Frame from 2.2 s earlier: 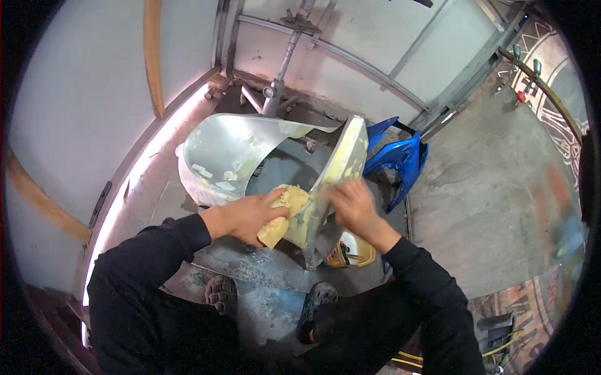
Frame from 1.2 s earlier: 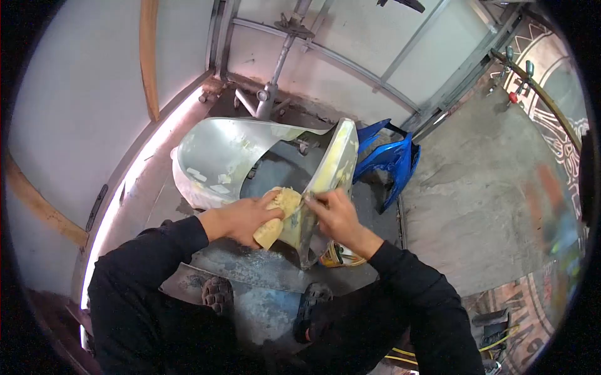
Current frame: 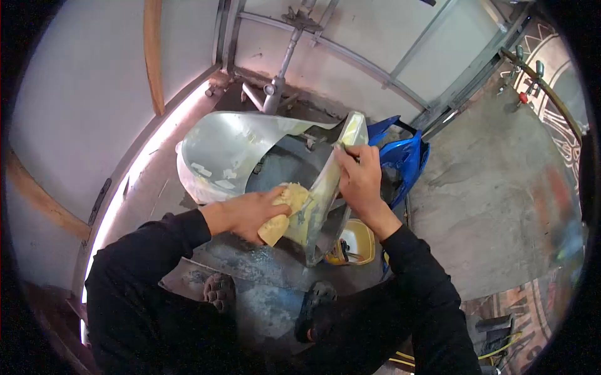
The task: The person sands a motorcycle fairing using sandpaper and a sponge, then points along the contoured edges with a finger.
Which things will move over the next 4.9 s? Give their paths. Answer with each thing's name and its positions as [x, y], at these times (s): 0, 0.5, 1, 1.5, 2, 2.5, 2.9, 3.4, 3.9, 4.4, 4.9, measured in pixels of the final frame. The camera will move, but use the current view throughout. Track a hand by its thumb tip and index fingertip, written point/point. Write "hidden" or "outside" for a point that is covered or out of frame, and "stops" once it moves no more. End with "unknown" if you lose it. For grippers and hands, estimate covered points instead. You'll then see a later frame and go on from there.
yellow sponge: [285, 211] [285, 211] [285, 210] [284, 212] [285, 209] [285, 210] [283, 211] [285, 210] [285, 210] [285, 208] [339, 132]
small piece of sandpaper: [341, 146] [325, 168] [317, 191] [316, 189] [320, 175] [332, 156] [317, 184] [316, 187] [336, 155] [336, 145] [385, 155]
silver motorcycle fairing with yellow filler patches: [320, 187] [316, 187] [319, 184] [320, 183] [318, 183] [318, 186] [319, 179] [320, 180] [319, 184] [320, 184] [336, 192]
left hand: [263, 243]/[287, 215] [264, 243]/[287, 214] [264, 243]/[287, 215] [264, 242]/[288, 213] [265, 239]/[289, 209] [263, 241]/[288, 212] [264, 241]/[288, 213] [265, 239]/[289, 210] [264, 240]/[287, 211] [266, 244]/[287, 215] [335, 178]/[344, 128]
right hand: [344, 168]/[336, 147] [334, 189]/[324, 172] [331, 202]/[319, 193] [322, 207]/[311, 193] [330, 193]/[319, 180] [334, 180]/[327, 162] [331, 199]/[318, 186] [323, 204]/[310, 192] [333, 190]/[325, 175] [337, 166]/[334, 149] [387, 168]/[386, 156]

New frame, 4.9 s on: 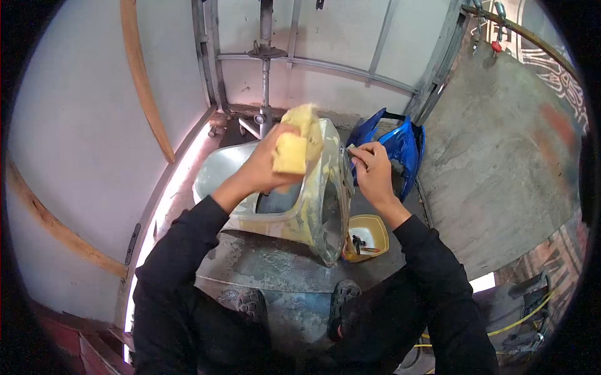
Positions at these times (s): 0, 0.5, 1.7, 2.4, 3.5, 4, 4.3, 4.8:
yellow sponge: [295, 142] [325, 105] [285, 197] [291, 206] [291, 209] [291, 208] [291, 208] [287, 205]
small piece of sandpaper: [351, 149] [346, 144] [312, 135] [310, 151] [308, 152] [309, 176] [307, 170] [303, 192]
left hand: [302, 179]/[298, 139] [330, 124]/[323, 97] [290, 218]/[286, 190] [287, 228]/[293, 202] [282, 232]/[292, 206] [280, 230]/[292, 203] [282, 234]/[293, 204] [277, 236]/[289, 206]
right hand: [357, 160]/[353, 150] [351, 155]/[347, 145] [320, 150]/[311, 137] [317, 169]/[308, 158] [315, 177]/[304, 164] [322, 186]/[307, 175] [317, 184]/[305, 171] [316, 196]/[303, 186]

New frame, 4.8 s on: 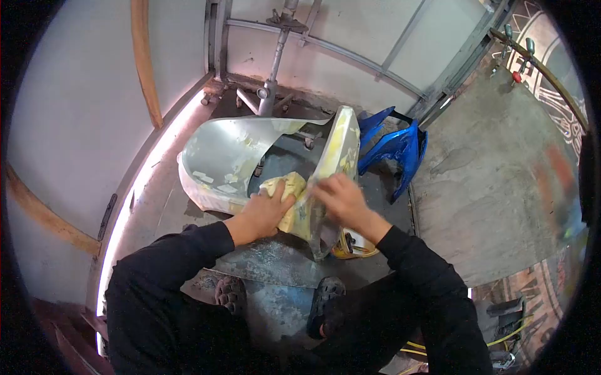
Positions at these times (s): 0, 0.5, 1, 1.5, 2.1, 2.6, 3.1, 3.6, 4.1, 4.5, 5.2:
small piece of sandpaper: [314, 185] [313, 194] [326, 165] [331, 149] [333, 142] [320, 167] [314, 185] [335, 141] [324, 158] [329, 158] [321, 168]
right hand: [327, 191]/[315, 179] [324, 207]/[308, 200] [331, 190]/[320, 175] [334, 177]/[324, 162] [335, 174]/[326, 155] [329, 181]/[320, 167] [325, 199]/[315, 188] [335, 170]/[330, 152] [332, 175]/[323, 161] [334, 174]/[325, 163] [332, 181]/[323, 167]

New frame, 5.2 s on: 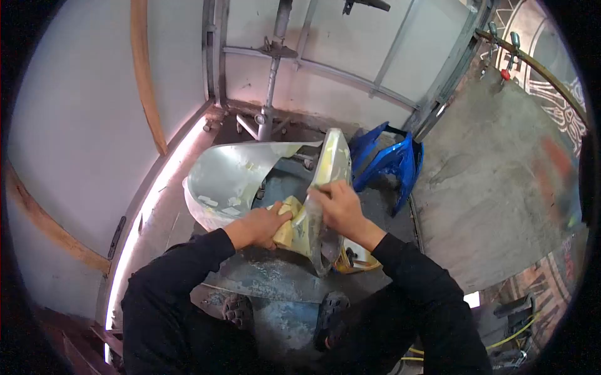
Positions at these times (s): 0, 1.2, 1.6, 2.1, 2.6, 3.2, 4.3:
yellow sponge: [286, 222] [288, 221] [287, 222] [288, 219] [331, 154] [307, 245] [285, 256]
small piece of sandpaper: [313, 188] [316, 169] [320, 152] [326, 144] [370, 182] [352, 187] hidden
silver motorcycle fairing with yellow filler patches: [309, 202] [313, 200] [314, 198] [314, 199] [324, 208] [320, 211] [310, 218]
left hand: [274, 247]/[288, 217] [272, 249]/[290, 216] [273, 248]/[288, 218] [273, 248]/[289, 216] [319, 177]/[333, 150] [289, 252]/[312, 237] [277, 271]/[298, 223]
right hand: [324, 200]/[315, 187] [325, 184]/[313, 170] [328, 172]/[318, 161] [329, 166]/[319, 153] [376, 193]/[372, 184] [361, 195]/[356, 187] [344, 225]/[309, 218]

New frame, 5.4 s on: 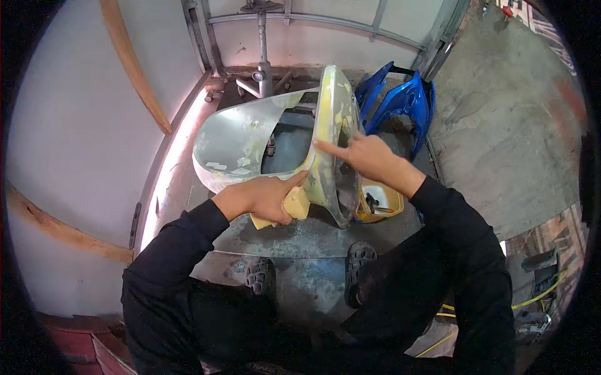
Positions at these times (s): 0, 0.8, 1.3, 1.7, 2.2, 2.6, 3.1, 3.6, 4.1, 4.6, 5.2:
yellow sponge: [294, 204] [291, 203] [292, 202] [296, 202] [303, 196] [304, 195] [303, 195] [302, 195] [303, 195] [306, 187] [306, 182]
left hand: [286, 221]/[303, 171] [283, 220]/[299, 168] [283, 220]/[299, 168] [285, 219]/[304, 166] [294, 215]/[315, 165] [294, 216]/[316, 164] [293, 214]/[316, 163] [291, 215]/[314, 164] [292, 215]/[313, 165] [296, 208]/[314, 156] [293, 204]/[311, 151]
right hand: [353, 154]/[315, 141] [361, 148]/[323, 135] [367, 157]/[326, 150] [361, 133]/[326, 117] [362, 94]/[329, 66] [361, 101]/[325, 72] [358, 95]/[331, 64] [360, 98]/[328, 63] [354, 92]/[328, 61] [358, 111]/[326, 76] [359, 132]/[322, 105]

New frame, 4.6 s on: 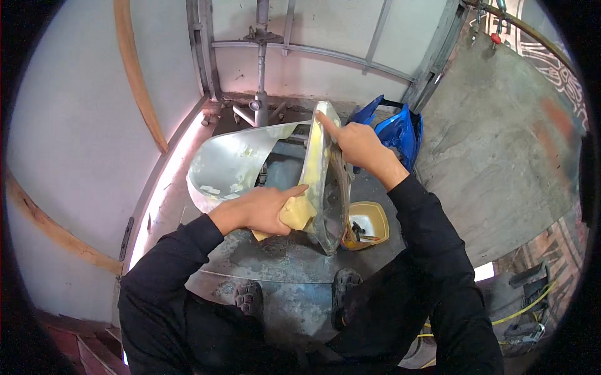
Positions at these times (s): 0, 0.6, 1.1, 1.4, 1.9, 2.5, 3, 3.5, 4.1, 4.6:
right hand: [346, 145]/[318, 112] [346, 164]/[313, 139] [346, 135]/[320, 103] [344, 151]/[315, 123] [346, 163]/[313, 137] [346, 143]/[318, 116] [350, 138]/[321, 106] [348, 148]/[319, 118] [346, 159]/[314, 134] [342, 181]/[306, 163]

